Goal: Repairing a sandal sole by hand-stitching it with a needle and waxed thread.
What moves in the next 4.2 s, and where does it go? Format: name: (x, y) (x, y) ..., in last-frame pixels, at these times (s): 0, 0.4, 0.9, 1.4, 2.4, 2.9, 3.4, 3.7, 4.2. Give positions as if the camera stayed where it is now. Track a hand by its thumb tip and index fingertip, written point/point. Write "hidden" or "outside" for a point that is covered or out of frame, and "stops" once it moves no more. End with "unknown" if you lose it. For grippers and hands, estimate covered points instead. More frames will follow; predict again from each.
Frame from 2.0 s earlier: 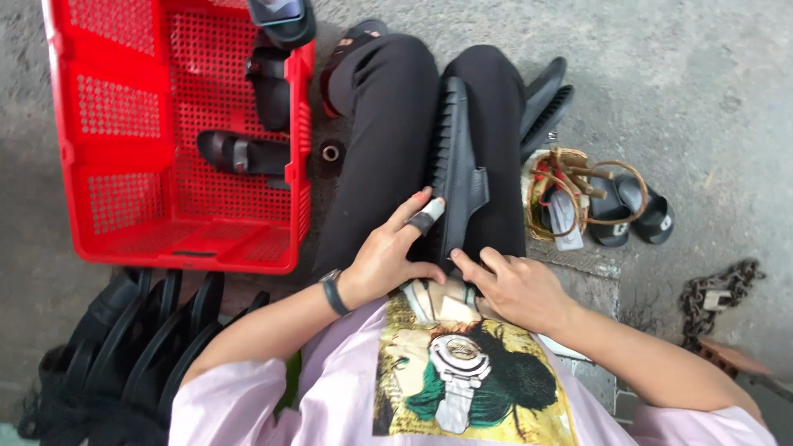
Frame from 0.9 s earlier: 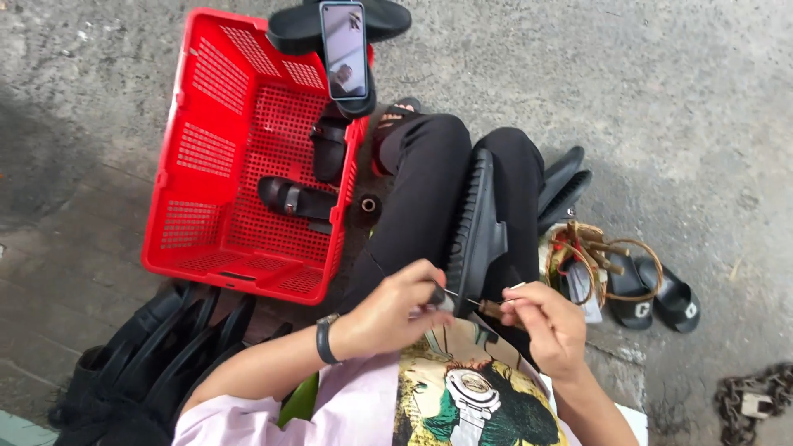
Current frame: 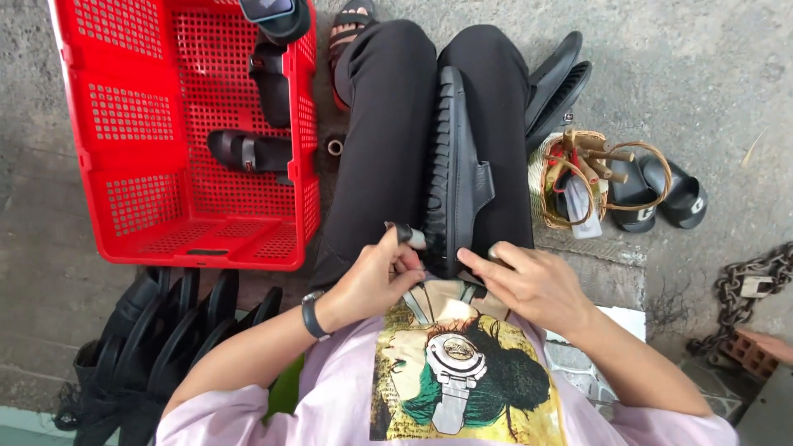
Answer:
wooden-handled stitching awl: hidden hidden (672, 234) (646, 246) hidden hidden hidden (464, 257) (465, 252)
black waxed thread: (425, 295) (447, 281) (475, 264) (504, 247) (395, 235) (343, 230) (340, 233) (343, 237) (423, 294)
left hand: (424, 271)/(419, 251) (349, 224)/(334, 224) (245, 219)/(301, 255) (322, 227)/(313, 222) (442, 274)/(432, 214) (443, 274)/(427, 224) (439, 271)/(419, 229) (429, 267)/(407, 253) (429, 276)/(420, 248)
right hand: (486, 275)/(463, 253) (764, 222)/(775, 180) (653, 216)/(663, 205) (616, 223)/(618, 219) (483, 283)/(457, 247) (464, 269)/(449, 248) (472, 288)/(449, 252) (466, 271)/(456, 243) (467, 263)/(458, 247)

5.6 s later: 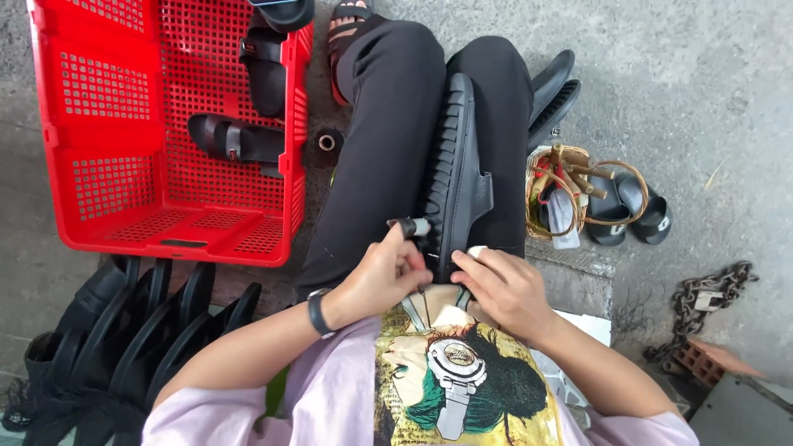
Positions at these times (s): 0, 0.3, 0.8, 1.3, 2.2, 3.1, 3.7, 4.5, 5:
wooden-handled stitching awl: hidden hidden hidden hidden hidden (487, 298) (481, 285) (511, 281) (503, 283)
black waxed thread: (424, 301) (424, 296) (423, 298) (423, 298) (355, 256) (395, 241) (371, 227) (359, 231) (363, 231)
left hand: (430, 272)/(423, 238) (430, 263)/(427, 253) (424, 267)/(421, 261) (428, 270)/(420, 229) (455, 269)/(436, 264) (356, 254)/(345, 256) (472, 273)/(475, 204) (459, 290)/(458, 215) (461, 272)/(446, 271)
right hand: (458, 278)/(455, 256) (492, 277)/(460, 256) (489, 281)/(457, 257) (455, 274)/(452, 254) (551, 284)/(515, 265) (462, 299)/(464, 307) (480, 288)/(484, 256) (488, 277)/(495, 251) (480, 281)/(479, 266)

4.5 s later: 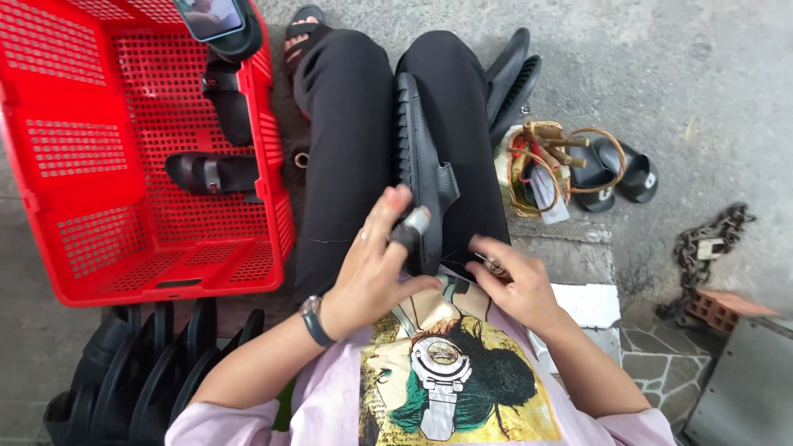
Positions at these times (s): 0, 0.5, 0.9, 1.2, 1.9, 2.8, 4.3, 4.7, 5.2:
wooden-handled stitching awl: (493, 266) (484, 270) (487, 267) (476, 264) (473, 266) (483, 266) (477, 256) (494, 250) (563, 246)
black waxed thread: (337, 242) (340, 241) (331, 246) (436, 258) (338, 249) (339, 249) (347, 251) (344, 249) (496, 231)
left hand: (442, 283)/(426, 210) (442, 265)/(427, 267) (415, 273)/(391, 272) (400, 276)/(379, 260) (437, 258)/(427, 252) (443, 256)/(441, 250) (441, 275)/(446, 247) (445, 287)/(445, 276) (443, 250)/(444, 198)
right hand: (471, 266)/(472, 240) (462, 271)/(457, 257) (463, 265)/(456, 259) (451, 274)/(450, 257) (461, 259)/(455, 248) (465, 262)/(457, 246) (452, 259)/(448, 237) (468, 257)/(460, 243) (537, 273)/(531, 226)

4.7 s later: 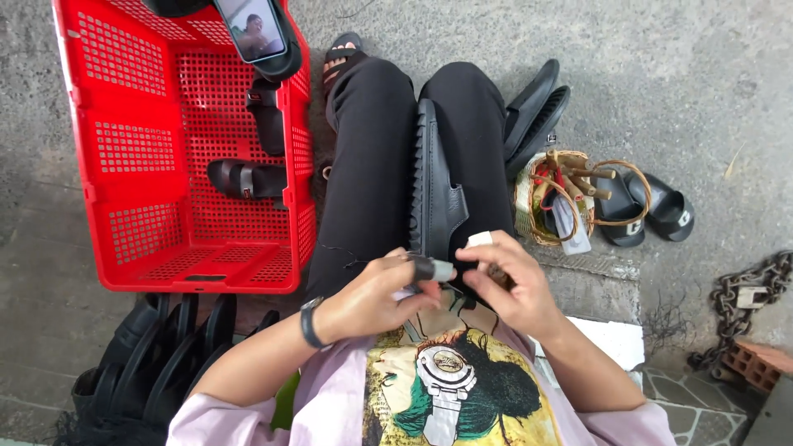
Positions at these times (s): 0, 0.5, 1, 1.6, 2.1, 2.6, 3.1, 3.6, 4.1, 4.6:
wooden-handled stitching awl: (493, 273) (558, 274) (527, 293) (496, 312) (465, 312) (476, 313) (483, 296) (462, 284) (454, 282) (448, 281)
black waxed thread: (349, 258) (491, 252) hidden hidden (480, 262) (481, 255) (474, 287) (466, 323) (333, 249) (365, 275)
left hand: (440, 303)/(441, 293) (434, 266)/(438, 217) (461, 210)/(437, 160) (430, 292)/(421, 234) (422, 302)/(408, 273) (407, 295)/(387, 296) (413, 149)/(422, 184) (346, 205)/(346, 191) (428, 290)/(414, 241) (428, 292)/(414, 247)
right hand: (467, 277)/(460, 263) (531, 299)/(529, 252) outside/(792, 241) (469, 304)/(466, 276) (446, 309)/(442, 308) (458, 312)/(453, 307) (459, 295)/(444, 289) (466, 300)/(442, 269) (475, 303)/(443, 273) (456, 299)/(443, 276)

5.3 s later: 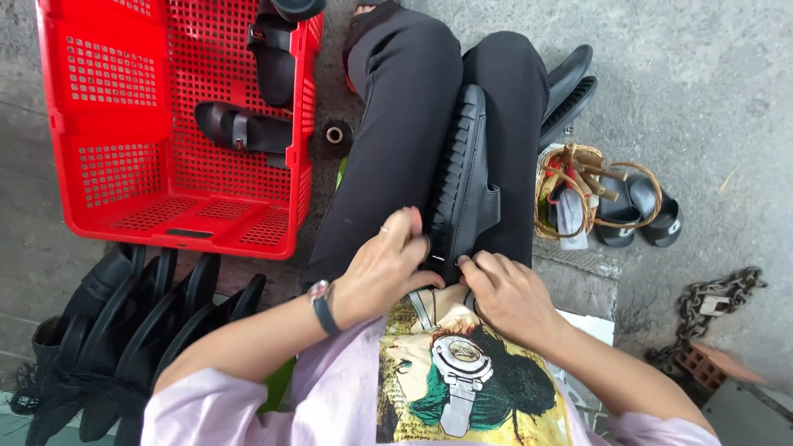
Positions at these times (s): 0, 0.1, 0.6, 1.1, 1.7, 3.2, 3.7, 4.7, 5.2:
black slide sandal with ribbed sole: (463, 181) (466, 180) (470, 182) (466, 182) (466, 182) (467, 183) (470, 176) (482, 157) (478, 167)
wooden-handled stitching awl: (463, 266) (464, 265) hidden hidden (511, 296) (469, 257) (484, 269) (508, 279) (489, 255)
black waxed thread: (432, 304) (352, 242) (360, 249) (368, 255) (488, 283) (433, 295) (368, 226) hidden hidden
left hand: (443, 279)/(421, 248) (447, 295)/(418, 284) (463, 279)/(433, 268) (455, 308)/(433, 307) (461, 223)/(479, 246) (440, 271)/(440, 243) (456, 278)/(442, 281) (465, 185)/(463, 221) (455, 248)/(459, 187)
right hand: (481, 281)/(463, 262) (485, 282)/(470, 262) (507, 288)/(475, 268) (541, 304)/(519, 287) (489, 294)/(476, 288) (475, 272)/(466, 250) (499, 280)/(488, 265) (483, 275)/(468, 271) (499, 262)/(472, 242)

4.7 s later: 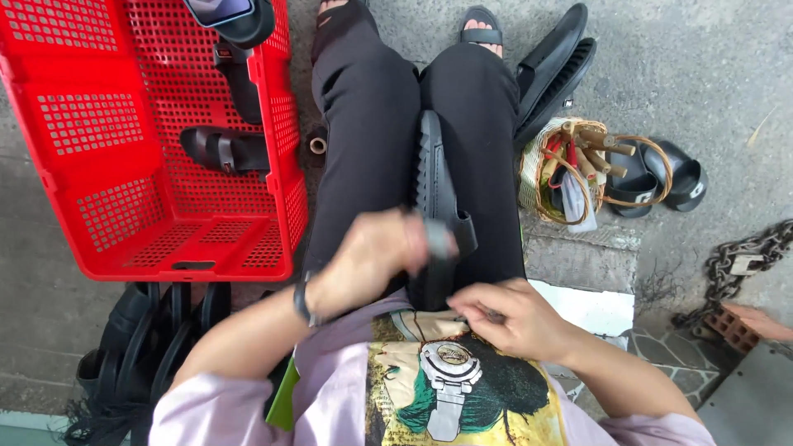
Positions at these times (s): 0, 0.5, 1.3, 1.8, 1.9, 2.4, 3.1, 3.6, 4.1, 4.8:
wooden-handled stitching awl: (488, 315) (469, 288) (451, 282) (450, 284) (450, 284) (450, 286) (445, 282) hidden hidden (489, 302)
black waxed thread: hidden hidden (317, 263) (418, 328) (417, 327) (419, 332) (415, 326) (336, 270) (481, 290) hidden
left hand: (424, 239)/(427, 273) (427, 294)/(421, 236) (421, 331)/(400, 317) (417, 302)/(413, 283) (411, 287)/(409, 263) (418, 307)/(414, 286) (408, 279)/(402, 253) (445, 297)/(433, 290) (435, 322)/(415, 322) (410, 163)/(410, 213)
right hand: (463, 311)/(448, 309) (480, 294)/(450, 276) (463, 299)/(451, 282) (469, 301)/(451, 279) (471, 302)/(449, 278) (461, 298)/(440, 279) (452, 294)/(441, 277) (530, 311)/(489, 289) (699, 266)/(682, 281) (462, 298)/(452, 292)

